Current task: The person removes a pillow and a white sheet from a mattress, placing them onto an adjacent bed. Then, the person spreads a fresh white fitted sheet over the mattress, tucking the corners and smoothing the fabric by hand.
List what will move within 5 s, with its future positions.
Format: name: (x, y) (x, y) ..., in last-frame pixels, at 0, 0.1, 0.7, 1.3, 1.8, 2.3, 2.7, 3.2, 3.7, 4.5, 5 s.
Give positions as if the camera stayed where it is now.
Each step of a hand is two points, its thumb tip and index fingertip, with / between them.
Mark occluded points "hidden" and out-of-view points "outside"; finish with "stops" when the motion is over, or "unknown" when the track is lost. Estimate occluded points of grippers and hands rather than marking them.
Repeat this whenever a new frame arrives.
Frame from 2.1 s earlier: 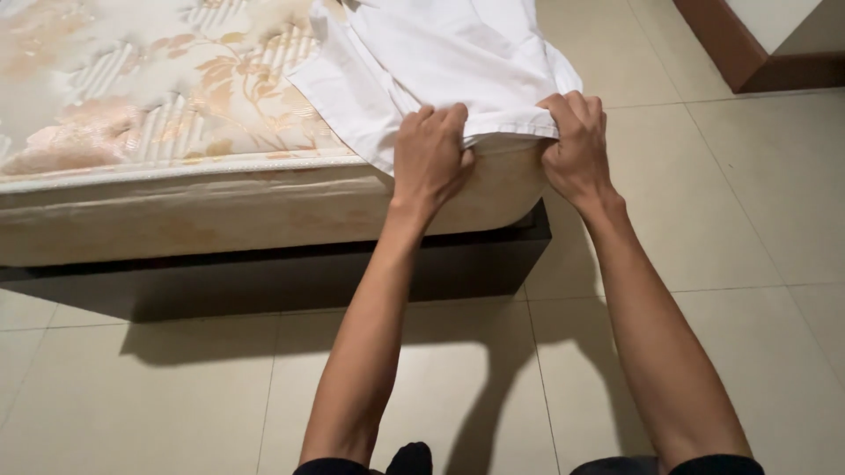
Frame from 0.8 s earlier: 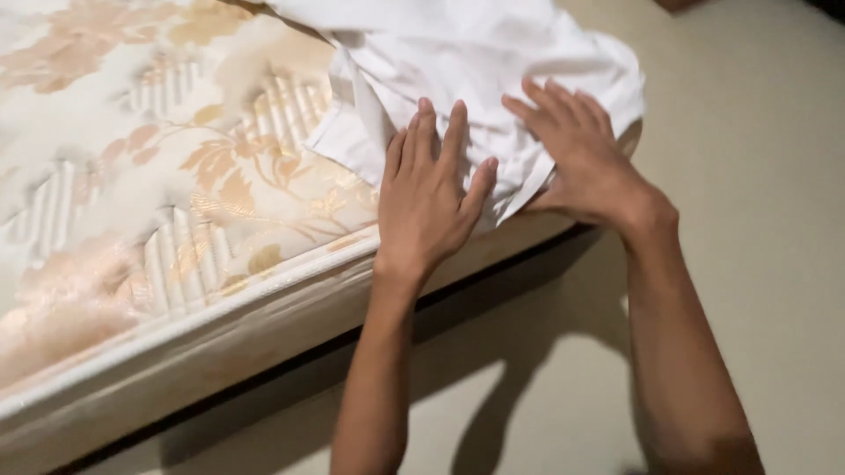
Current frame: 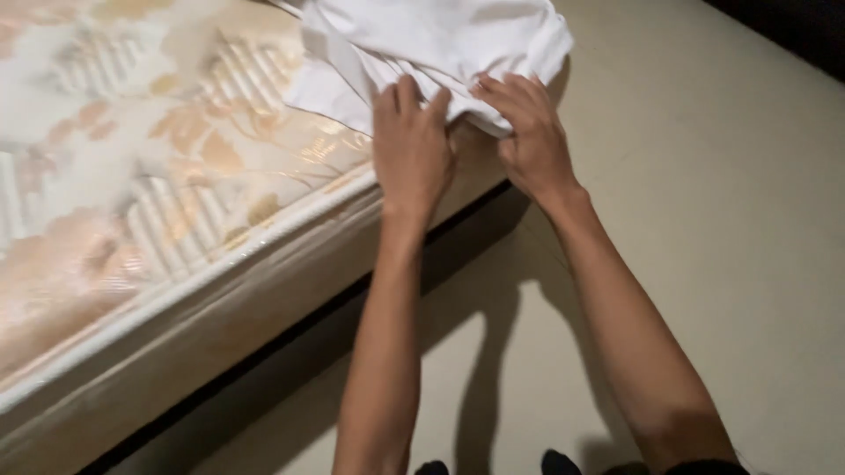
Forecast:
white bed sheet: (436, 46) (442, 44) (436, 72) (438, 76) (400, 80) (417, 105) (440, 125) (431, 100) (424, 102) (391, 106) (357, 104)
left hand: (448, 131)/(442, 98) (460, 130)/(459, 100) (503, 154)/(496, 140) (436, 150)/(403, 120) (336, 165)/(332, 152) (349, 183)/(344, 145) (403, 166)/(426, 127) (440, 210)/(449, 197) (404, 189)/(420, 162) (344, 178)/(355, 154) (322, 163)/(326, 160)
right hand: (515, 131)/(474, 87) (525, 132)/(484, 91) (563, 155)/(530, 123) (452, 160)/(448, 105) (354, 169)/(355, 126) (372, 166)/(379, 139) (471, 236)/(449, 208) (440, 237)/(463, 165) (475, 242)/(444, 191) (422, 215)/(396, 163) (404, 227)/(392, 172)

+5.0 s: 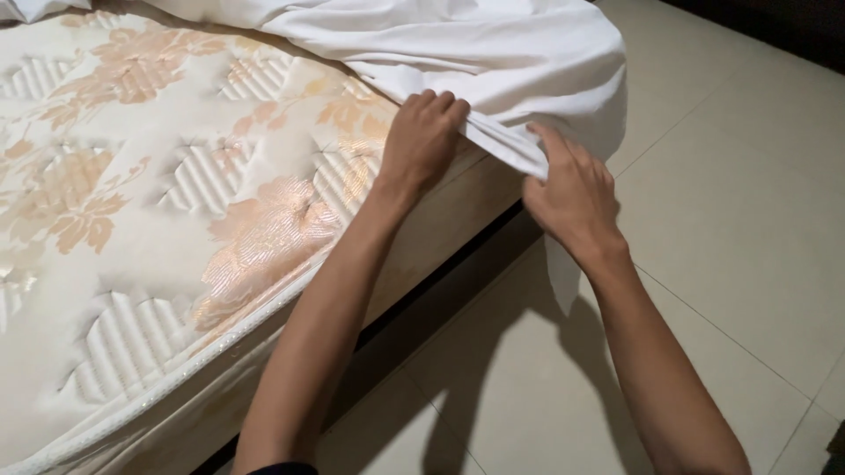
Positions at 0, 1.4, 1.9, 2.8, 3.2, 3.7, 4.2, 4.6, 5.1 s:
white bed sheet: (508, 59) (535, 46) (566, 26) (525, 53) (481, 53) (456, 77) (452, 78) (402, 66) (373, 59)
left hand: (452, 120)/(456, 118) (458, 125)/(461, 119) (477, 108)/(463, 68) (427, 155)/(419, 132) (383, 124)/(375, 101) (332, 122)/(332, 103) (402, 183)/(372, 131) (246, 134)/(241, 113) (271, 166)/(265, 137)
right hand: (543, 179)/(535, 125) (498, 165)/(501, 91) (568, 126)/(550, 103) (439, 146)/(433, 127) (447, 124)/(428, 98) (457, 168)/(440, 135) (426, 176)/(404, 122) (420, 175)/(394, 126) (342, 170)/(319, 143)

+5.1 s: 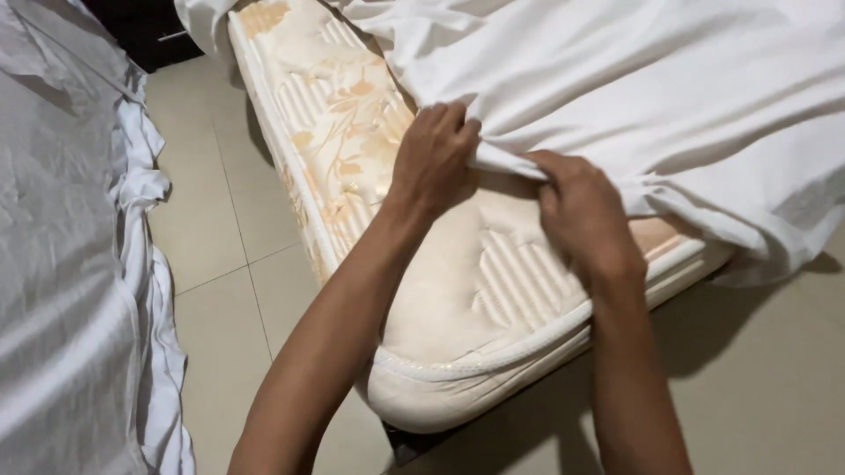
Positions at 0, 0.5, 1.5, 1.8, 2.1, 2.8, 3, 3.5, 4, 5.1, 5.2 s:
white bed sheet: (634, 92) (537, 81) (525, 105) (536, 106) (521, 102) (497, 105) (480, 104) (467, 99) (409, 80) (403, 76) (416, 77)
left hand: (462, 158)/(472, 129) (429, 111)/(440, 81) (464, 170)/(473, 161) (513, 197)/(490, 165) (414, 114)/(429, 101) (410, 180)/(426, 135) (408, 186)/(429, 141) (399, 183)/(404, 126) (326, 163)/(316, 108) (358, 140)/(349, 88) (359, 134)/(350, 82)
right hand: (546, 187)/(527, 152) (563, 174)/(556, 142) (528, 223)/(547, 168) (537, 208)/(533, 166) (547, 220)/(544, 173) (450, 227)/(480, 145) (437, 217)/(454, 119) (430, 212)/(438, 148) (362, 186)/(377, 127) (377, 148)/(353, 120) (365, 156)/(351, 117)

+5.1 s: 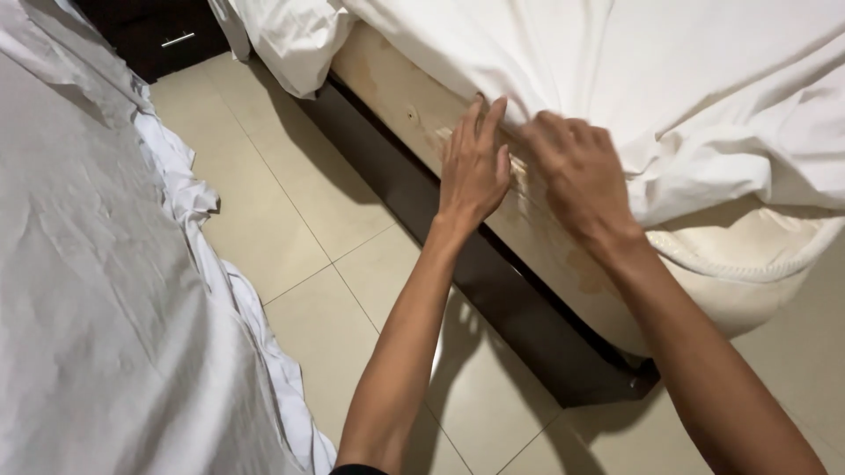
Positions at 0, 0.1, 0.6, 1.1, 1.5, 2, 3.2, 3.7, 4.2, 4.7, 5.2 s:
white bed sheet: (621, 73) (625, 73) (626, 65) (635, 45) (645, 47) (631, 38) (623, 42) (610, 51) (575, 70) (563, 100) (588, 126)
left hand: (502, 150)/(499, 97) (504, 144)/(504, 90) (456, 133)/(468, 102) (514, 112)/(518, 53) (496, 96)/(515, 70) (499, 62)/(510, 52) (518, 105)/(531, 55) (517, 108)/(530, 76) (485, 169)/(494, 138) (549, 202)/(559, 160) (591, 223)/(598, 189)
right hand: (552, 153)/(524, 129) (535, 164)/(521, 126) (514, 158)/(510, 119) (552, 93)/(548, 65) (553, 125)/(568, 60) (576, 100)/(573, 81) (520, 122)/(547, 70) (573, 134)/(539, 85) (546, 177)/(506, 136) (561, 224)/(599, 136) (663, 239)/(664, 191)

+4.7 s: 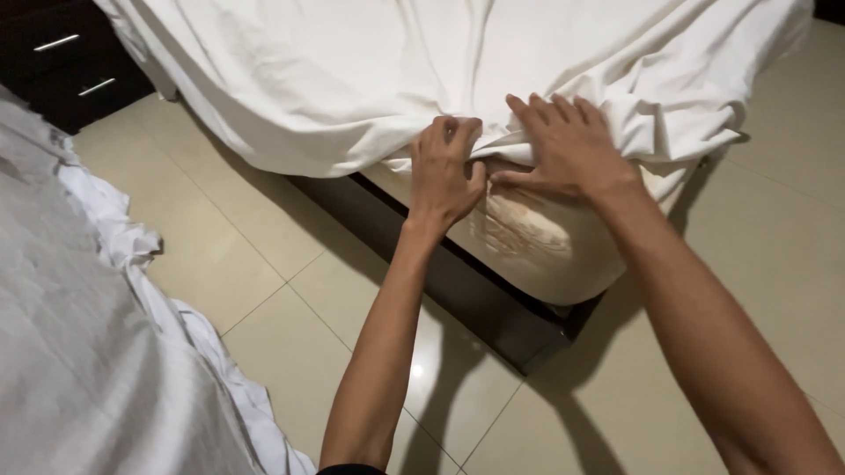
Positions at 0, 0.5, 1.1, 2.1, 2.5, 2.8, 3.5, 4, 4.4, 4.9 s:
white bed sheet: (462, 66) (490, 86) (482, 101) (601, 100) (508, 97) (479, 112) (474, 125) (485, 138) (479, 139) (464, 161)
left hand: (477, 166)/(477, 124) (520, 178)/(521, 145) (597, 201)/(584, 153) (599, 180)/(613, 141) (586, 186)/(596, 154) (585, 199)/(601, 163) (577, 202)/(601, 152) (572, 195)/(593, 162) (566, 202)/(585, 173) (583, 229)/(603, 206)
right hand: (491, 183)/(511, 96) (586, 180)/(580, 136) (611, 208)/(611, 159) (671, 182)/(654, 159) (661, 192)/(632, 156) (666, 197)/(638, 158) (661, 200)/(636, 148) (645, 205)/(622, 171) (635, 204)/(621, 180) (648, 200)/(634, 175)

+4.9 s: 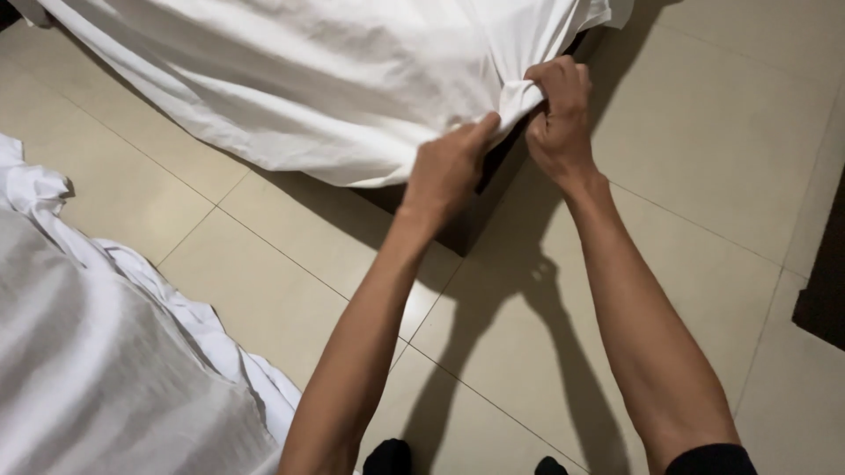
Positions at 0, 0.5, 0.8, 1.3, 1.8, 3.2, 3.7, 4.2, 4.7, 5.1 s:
white bed sheet: (343, 73) (367, 85) (351, 95) (344, 114) (330, 116) (303, 144) (357, 131) (362, 137) (359, 137) (382, 124)
left hand: (476, 145)/(495, 118) (488, 161)/(470, 153) (472, 175)/(469, 176) (466, 180)/(472, 158) (450, 207)/(445, 174) (460, 197)/(441, 161) (443, 153)/(408, 121) (447, 147)/(443, 141) (432, 204)/(440, 183) (370, 176)/(374, 161)
right hand: (548, 109)/(531, 82) (540, 136)/(540, 129) (549, 149)/(549, 146) (530, 161)/(527, 130) (504, 150)/(491, 139) (501, 173)/(481, 128) (463, 147)/(489, 101) (480, 128)/(491, 136) (503, 106)/(504, 118) (405, 212)/(394, 155)

